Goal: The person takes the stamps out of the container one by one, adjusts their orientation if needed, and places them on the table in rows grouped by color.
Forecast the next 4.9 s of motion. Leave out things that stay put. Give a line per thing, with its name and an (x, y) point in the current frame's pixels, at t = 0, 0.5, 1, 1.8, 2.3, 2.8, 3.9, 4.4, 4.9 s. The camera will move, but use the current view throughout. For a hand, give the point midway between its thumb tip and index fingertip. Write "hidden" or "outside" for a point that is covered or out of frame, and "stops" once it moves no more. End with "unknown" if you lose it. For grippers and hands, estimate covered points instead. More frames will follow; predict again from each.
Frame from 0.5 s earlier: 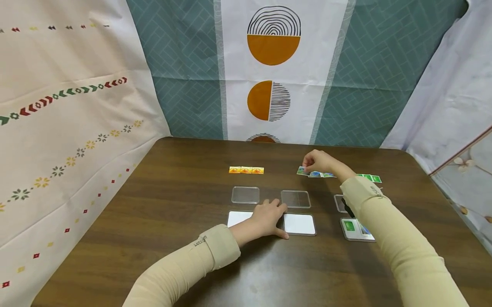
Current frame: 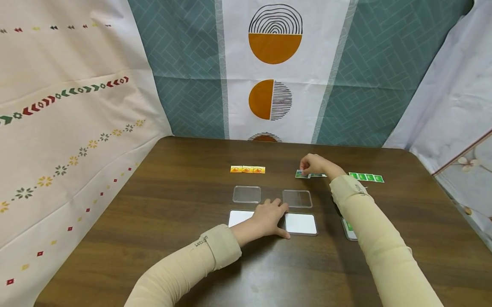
right hand: (301, 173) (299, 173) (298, 172) (298, 171) (301, 169) (308, 171) (321, 181) (340, 200) (361, 213)

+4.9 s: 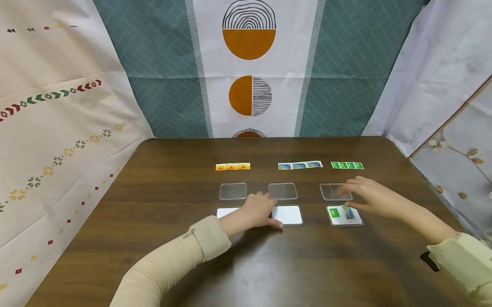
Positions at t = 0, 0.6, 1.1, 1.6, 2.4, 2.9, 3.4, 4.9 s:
small green stamp: (334, 213) (334, 213) (334, 213) (334, 213) (335, 214) (336, 214) (336, 216) (332, 166)
left hand: (277, 216) (309, 212) (332, 210) (332, 214) (333, 212) (333, 212) (330, 206) (328, 164)
right hand: (340, 202) (348, 211) (349, 215) (351, 217) stops

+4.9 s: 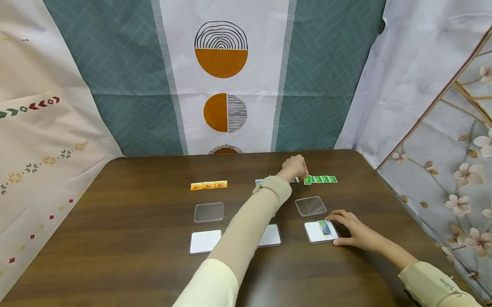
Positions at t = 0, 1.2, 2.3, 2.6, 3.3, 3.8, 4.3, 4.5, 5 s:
left hand: (303, 178) (300, 172) (304, 202) (309, 213) (317, 224) (321, 227) (324, 225) (321, 227) (320, 220)

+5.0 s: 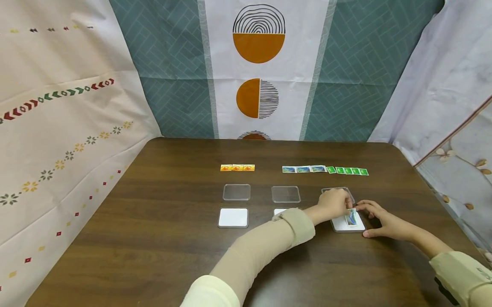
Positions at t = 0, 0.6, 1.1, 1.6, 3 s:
blue landscape stamp: (351, 217) (342, 219) (323, 210) (297, 187) (273, 168)
left hand: (349, 212) (343, 216) (324, 204) (294, 186) (270, 167)

